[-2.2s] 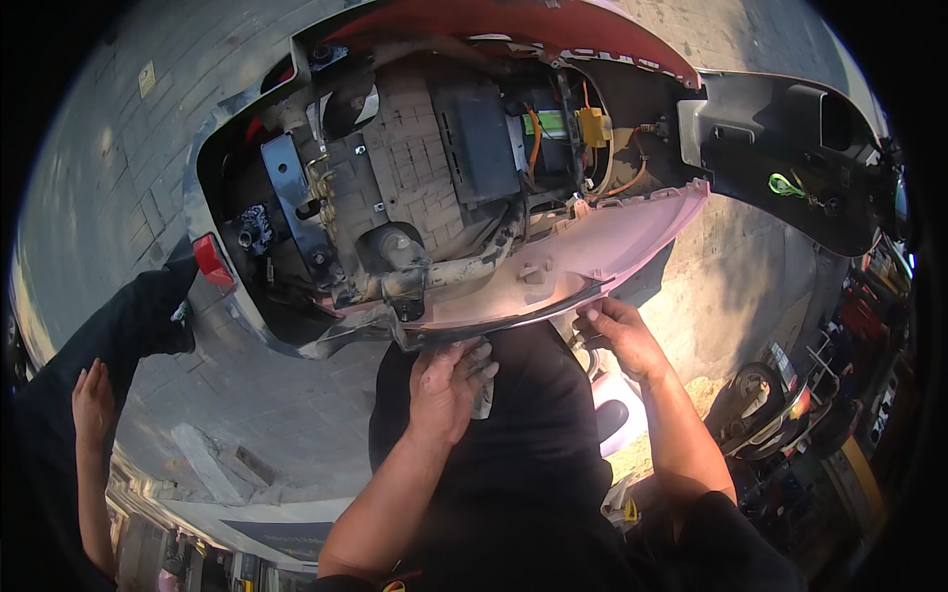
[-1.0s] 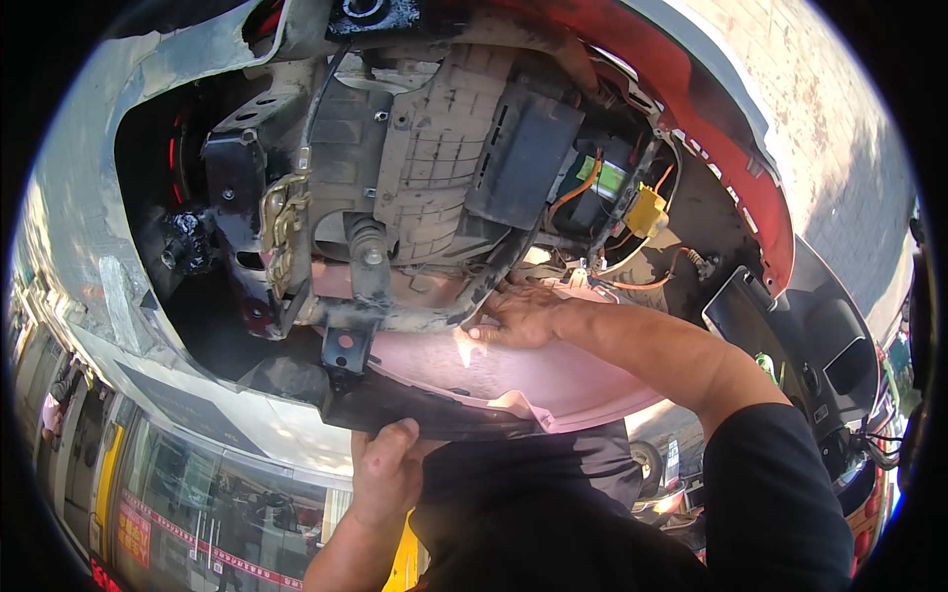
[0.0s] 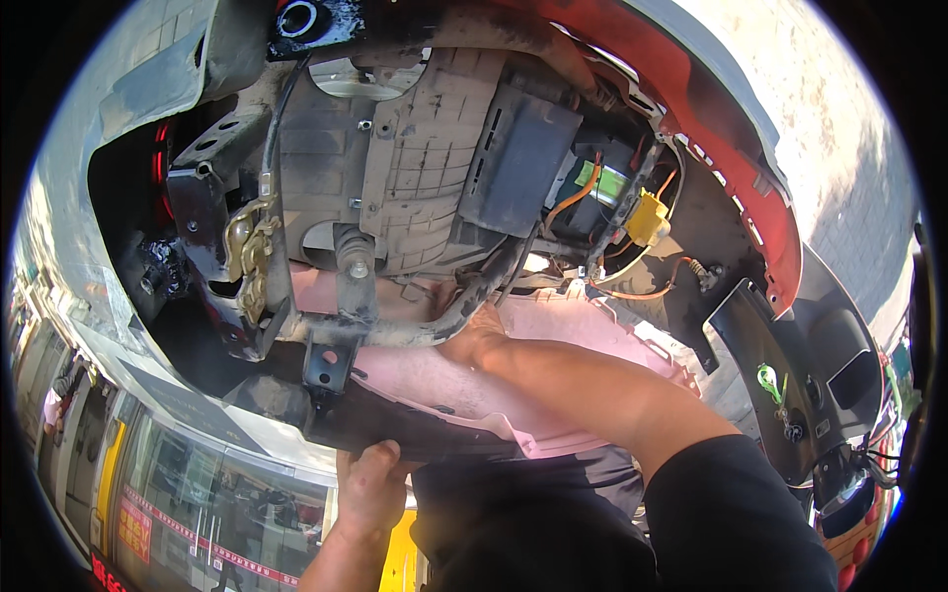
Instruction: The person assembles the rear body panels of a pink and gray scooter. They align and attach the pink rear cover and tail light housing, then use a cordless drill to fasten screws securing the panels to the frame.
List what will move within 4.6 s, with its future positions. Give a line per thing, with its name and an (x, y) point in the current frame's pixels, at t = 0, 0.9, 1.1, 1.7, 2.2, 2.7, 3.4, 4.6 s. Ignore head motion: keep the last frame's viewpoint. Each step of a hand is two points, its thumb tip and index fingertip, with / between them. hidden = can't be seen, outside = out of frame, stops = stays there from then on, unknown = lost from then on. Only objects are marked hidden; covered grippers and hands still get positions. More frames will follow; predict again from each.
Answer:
left hand: (385, 447)/(395, 393) (396, 463)/(395, 420) (394, 457)/(400, 418) (392, 461)/(397, 416) (406, 454)/(405, 452) (400, 454)/(407, 441) (398, 454)/(383, 415) (290, 445)/(281, 428)
right hand: (437, 307)/(445, 294) (443, 353)/(433, 332) (461, 351)/(446, 323) (428, 311)/(428, 297) (423, 310)/(420, 292) (424, 300)/(418, 291) (426, 297)/(420, 285) (414, 295)/(421, 285)

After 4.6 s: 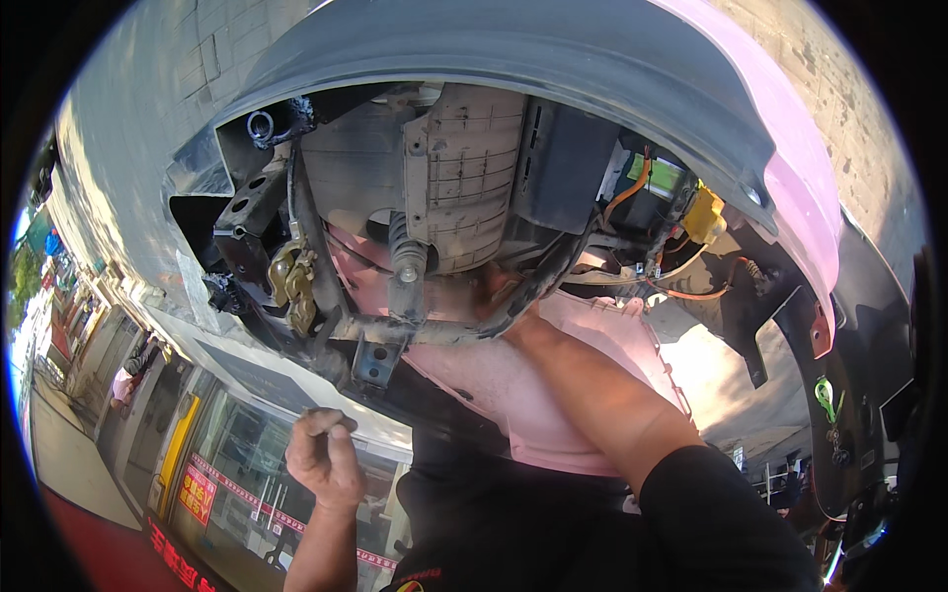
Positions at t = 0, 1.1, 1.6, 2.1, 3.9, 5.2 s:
pink and gray scooter rear body cover with red tail light: (467, 397) (460, 402) (461, 400) (467, 400) (512, 380) (521, 367)
left hand: (342, 427)/(336, 412) (274, 363)/(266, 333) (275, 359)/(266, 327) (271, 353)/(259, 324) (243, 323)/(239, 302) (252, 303)/(252, 287)
right hand: (476, 287)/(484, 277) (488, 295)/(490, 291) (483, 309)/(476, 282) (487, 320)/(482, 278) (648, 420)/(652, 420) (623, 409)/(628, 365)

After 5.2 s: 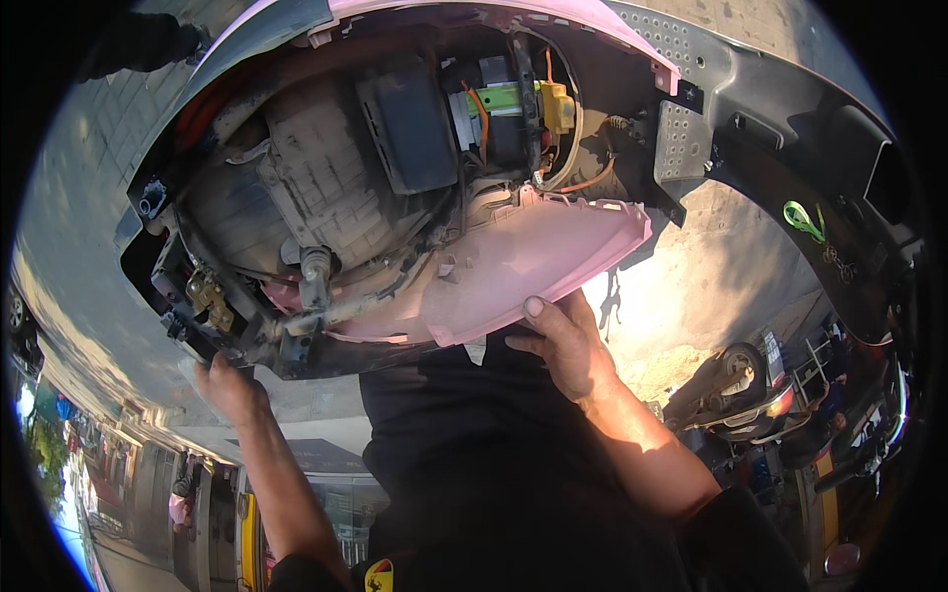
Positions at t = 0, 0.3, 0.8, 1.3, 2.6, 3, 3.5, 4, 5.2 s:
pink and gray scooter rear body cover with red tail light: (437, 314) (438, 319) (422, 331) (424, 316) (451, 296) (444, 292) (444, 282) (443, 288) (481, 291)
left hand: (220, 350)/(217, 339) (215, 347)/(213, 337) (230, 363)/(213, 341) (209, 347)/(215, 336) (312, 84)/outside outside outside outside (346, 52)/outside
right hand: (532, 306)/(543, 271) (547, 314)/(532, 273) (526, 244)/(495, 231) (503, 307)/(587, 265) (515, 328)/(573, 277) (512, 332)/(571, 286) (517, 343)/(562, 303) (507, 342)/(566, 300) (503, 326)/(571, 279)

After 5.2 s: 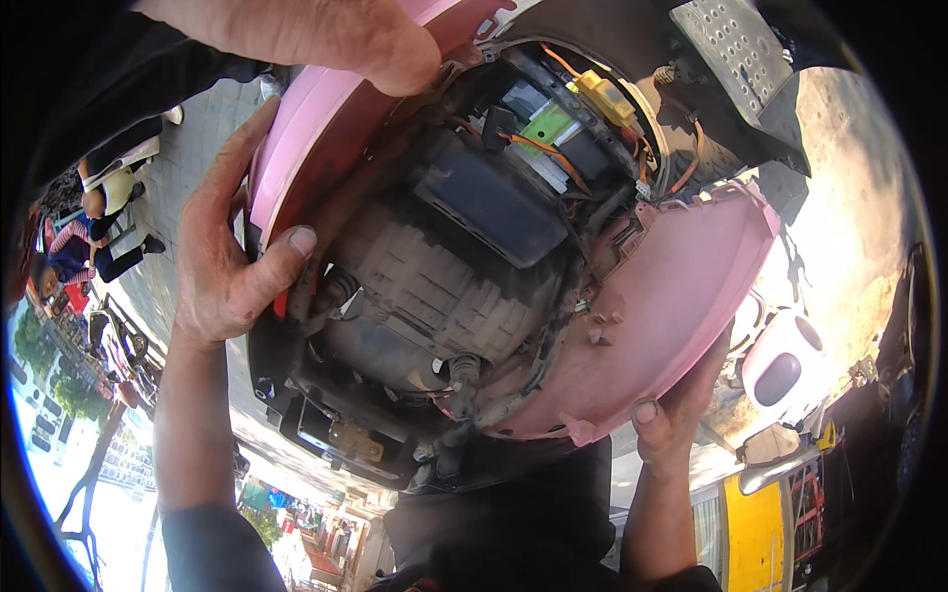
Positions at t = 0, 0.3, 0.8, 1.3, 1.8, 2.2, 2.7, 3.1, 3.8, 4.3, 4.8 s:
pink and gray scooter rear body cover with red tail light: (570, 403) (567, 413) (547, 428) (522, 433) (541, 431) (541, 435) (358, 305) (385, 315) (417, 275) (364, 318) (350, 323)
left hand: (302, 240)/(269, 108) (315, 239)/(310, 93) (363, 236)/(335, 77) (323, 435)/(330, 426) (354, 439)/(334, 417) (349, 444)/(339, 428) (333, 385)/(344, 380) (340, 365)/(352, 361) (338, 360)/(351, 353) (339, 359)/(352, 353) (337, 365)/(350, 360)
right hand: (635, 409)/(721, 298) (648, 405)/(720, 294) (679, 354)/(726, 288) (711, 327)/(741, 263) (700, 324)/(734, 261) (698, 318)/(733, 250) (736, 306)/(748, 243) (755, 311)/(752, 251) (453, 490)/(437, 473) (387, 482)/(377, 452) (380, 477)/(383, 479)

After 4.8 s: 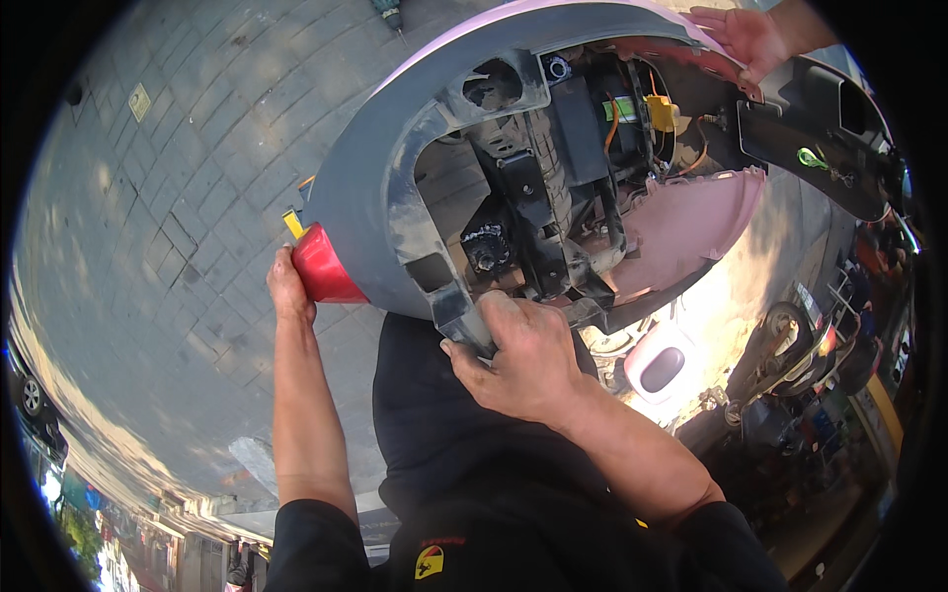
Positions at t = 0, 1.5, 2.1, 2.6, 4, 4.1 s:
pink and gray scooter rear body cover with red tail light: (430, 148) (472, 148) (526, 197) (616, 281) (626, 276) (628, 277)
left hand: (285, 244)/(302, 245) (278, 252)/(298, 250) (266, 250)/(284, 249) (262, 248)/(280, 242) (243, 281)/(259, 281) (244, 283)/(259, 283)
right hand: (453, 343)/(488, 328) (581, 72)/(610, 110) (733, 233)/(749, 240) (706, 245)/(726, 220) (708, 248)/(724, 234) (708, 248)/(724, 234)

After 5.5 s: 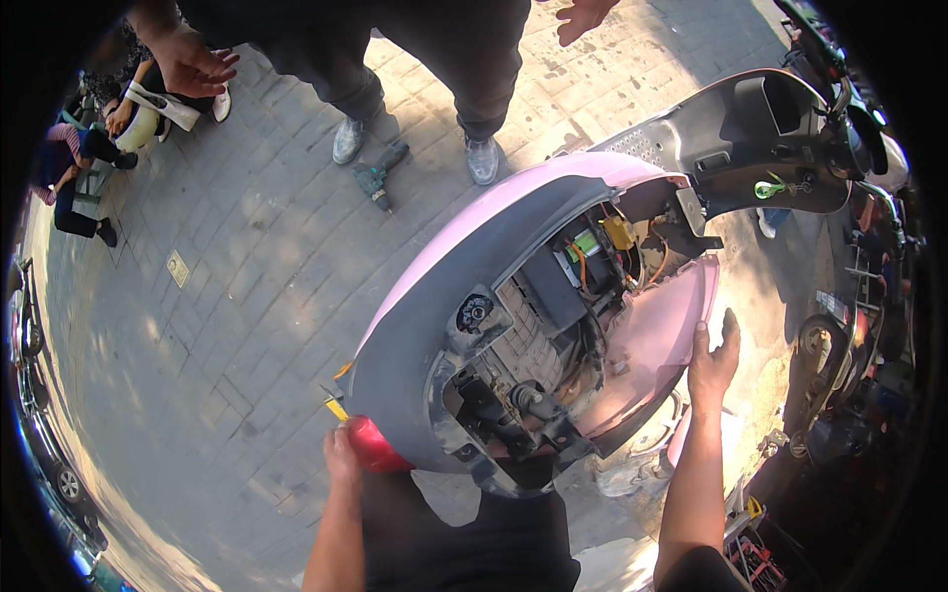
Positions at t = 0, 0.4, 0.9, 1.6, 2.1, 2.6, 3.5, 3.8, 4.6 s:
pink and gray scooter rear body cover with red tail light: (474, 318) (515, 327) (532, 348) (540, 337) (525, 346) (536, 328) (556, 333) (556, 333) (638, 340)
left hand: (338, 425)/(351, 424) (371, 446)/(367, 431) (378, 456)/(377, 435) (385, 477)/(379, 449) (380, 473)/(378, 448) (365, 458)/(359, 434) (561, 520)/(567, 495) (641, 460)/(648, 436) (688, 364)/(666, 339)
right hand: (695, 322)/(719, 310) (558, 271)/(566, 265) (576, 262)/(573, 267) (629, 282)/(628, 287) (613, 275)/(605, 286) (628, 293)/(617, 299) (585, 525)/(572, 525) (620, 489)/(605, 487) (708, 248)/(692, 250)

